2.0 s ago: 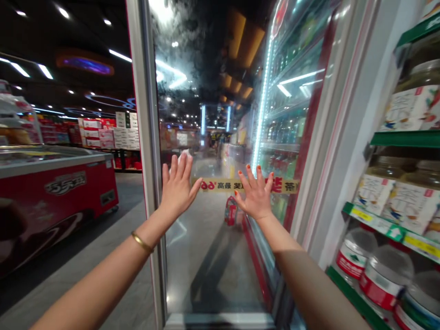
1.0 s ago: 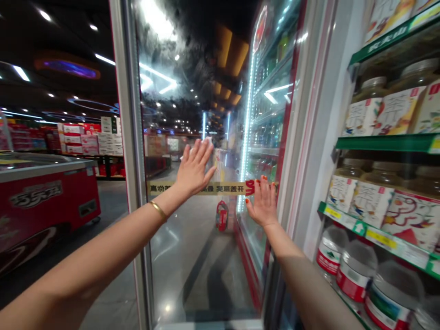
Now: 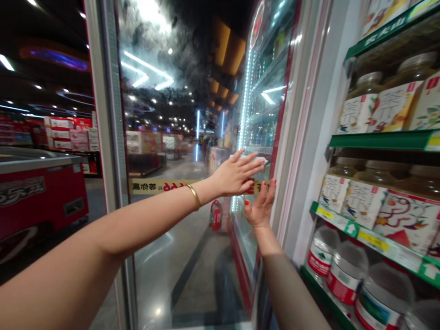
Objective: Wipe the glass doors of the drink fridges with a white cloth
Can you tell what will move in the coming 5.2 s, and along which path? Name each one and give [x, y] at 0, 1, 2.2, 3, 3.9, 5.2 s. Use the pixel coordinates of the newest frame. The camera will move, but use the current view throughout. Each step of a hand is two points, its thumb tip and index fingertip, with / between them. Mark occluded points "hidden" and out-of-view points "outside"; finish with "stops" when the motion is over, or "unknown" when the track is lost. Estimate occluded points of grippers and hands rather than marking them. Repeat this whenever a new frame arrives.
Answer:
white cloth: [258, 163] [233, 193] [115, 226] [170, 222] [219, 210] [222, 186]
left hand: [250, 186]/[262, 170] [226, 216]/[237, 195] [148, 235]/[125, 217] [193, 242]/[189, 219] [222, 225]/[237, 212] [220, 205]/[212, 174]
right hand: [245, 200]/[263, 184] [245, 198]/[251, 182] [225, 209]/[222, 192] [227, 208]/[224, 193] [235, 207]/[243, 192] [221, 207]/[223, 191]

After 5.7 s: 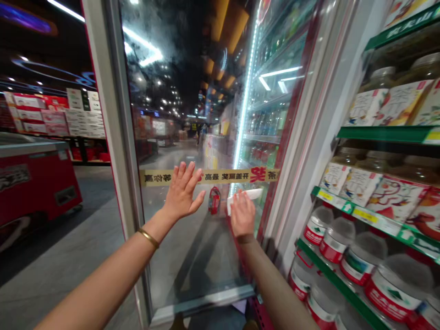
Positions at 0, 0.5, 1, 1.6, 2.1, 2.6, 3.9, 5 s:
white cloth: [244, 198] [220, 215] [219, 193] [231, 174] [204, 181] [193, 191] [246, 211] [246, 192]
left hand: [200, 191]/[198, 172] [202, 188]/[202, 170] [193, 200]/[183, 176] [189, 212]/[162, 184] [187, 212]/[161, 186] [186, 214]/[160, 190] [206, 216]/[183, 187] [201, 205]/[183, 176]
right hand: [232, 205]/[233, 192] [213, 220]/[210, 206] [208, 204]/[206, 187] [213, 185]/[216, 166] [190, 192]/[182, 174] [183, 203]/[178, 181] [235, 210]/[252, 198] [231, 202]/[237, 184]

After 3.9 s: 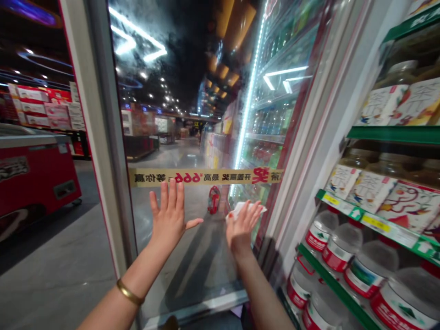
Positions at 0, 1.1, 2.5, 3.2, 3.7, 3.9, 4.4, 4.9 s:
white cloth: [245, 212] [246, 192] [260, 193] [245, 188] [264, 177] [242, 203] [250, 189] [245, 184]
glass fridge door: [212, 148] [216, 143] stops
left hand: [203, 216]/[178, 185] [199, 204]/[180, 173] [221, 202]/[208, 175] [223, 208]/[219, 178] [220, 212]/[220, 182] [222, 210]/[220, 183] [230, 186]/[228, 165] unknown
right hand: [234, 211]/[252, 198] [230, 202]/[236, 183] [241, 198]/[247, 182] [233, 199]/[234, 183] [247, 186]/[255, 170] [236, 205]/[236, 190] [241, 192]/[243, 177] [241, 198]/[239, 184]

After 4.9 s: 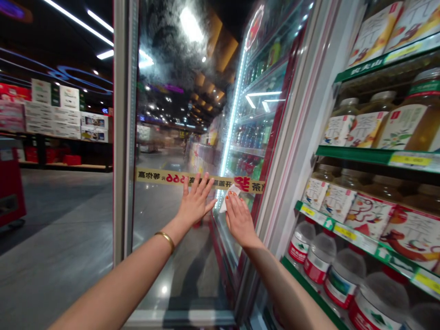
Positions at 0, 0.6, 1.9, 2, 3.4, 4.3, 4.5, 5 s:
white cloth: [231, 198] [225, 185] [201, 184] [201, 184] [177, 177] [162, 148] [148, 173] [195, 190]
right hand: [226, 212]/[224, 198] [221, 202]/[221, 185] [193, 199]/[194, 178] [194, 198]/[195, 177] [174, 194]/[167, 176] [157, 166]/[154, 144] [152, 187]/[141, 171] [196, 199]/[191, 183]

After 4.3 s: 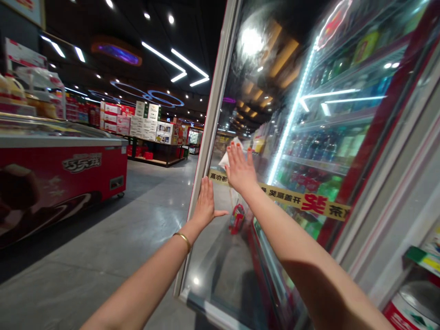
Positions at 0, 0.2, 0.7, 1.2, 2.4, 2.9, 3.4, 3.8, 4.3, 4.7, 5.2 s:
white cloth: [231, 154] [217, 174] [257, 198] [276, 201] [300, 234] [285, 254] [293, 267] [290, 264] [254, 255] [262, 253] [234, 244]
left hand: [227, 211]/[210, 182] [228, 212]/[211, 184] [244, 214]/[238, 178] [246, 210]/[242, 175] [244, 214]/[242, 180] [257, 235]/[254, 199] [256, 235]/[255, 198] [259, 228]/[256, 198] [228, 230]/[223, 211] [214, 238]/[211, 220] [218, 239]/[212, 219]
right hand: [225, 170]/[226, 150] [218, 187]/[211, 172] [257, 208]/[253, 190] [272, 215]/[269, 196] [288, 238]/[293, 219] [278, 257]/[280, 237] [278, 269]/[290, 257] [277, 265]/[281, 248] [254, 262]/[247, 245] [256, 262]/[250, 244] [234, 249]/[227, 234]

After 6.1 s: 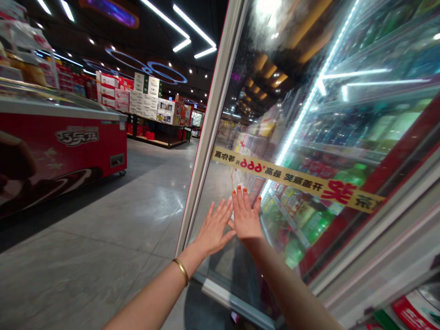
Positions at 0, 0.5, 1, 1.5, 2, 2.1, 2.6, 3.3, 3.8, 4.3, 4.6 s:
white cloth: [239, 199] [233, 197] [227, 188] [227, 187] [222, 170] [229, 155] [247, 142] [272, 176] [296, 173] [320, 162] [340, 175]
glass fridge door: [283, 145] [283, 145] [283, 143] [288, 142] [287, 142] [293, 142] [298, 139] [301, 140] [307, 141] stops
left hand: [233, 232]/[232, 206] [246, 219]/[238, 196] [242, 204]/[239, 185] [244, 205]/[243, 185] [241, 190]/[243, 168] [244, 176]/[244, 153] [263, 168]/[263, 141] [282, 209]/[291, 188] [303, 208]/[326, 193] [328, 192]/[352, 186] [348, 210]/[366, 208]
right hand: [229, 212]/[232, 191] [244, 211]/[237, 194] [283, 204]/[288, 188] [278, 203]/[286, 187] [276, 203]/[283, 186] [276, 202]/[282, 185] [315, 194]/[332, 174] [319, 191]/[348, 170] [326, 193]/[368, 178] [330, 199]/[381, 184] [340, 201]/[392, 189]

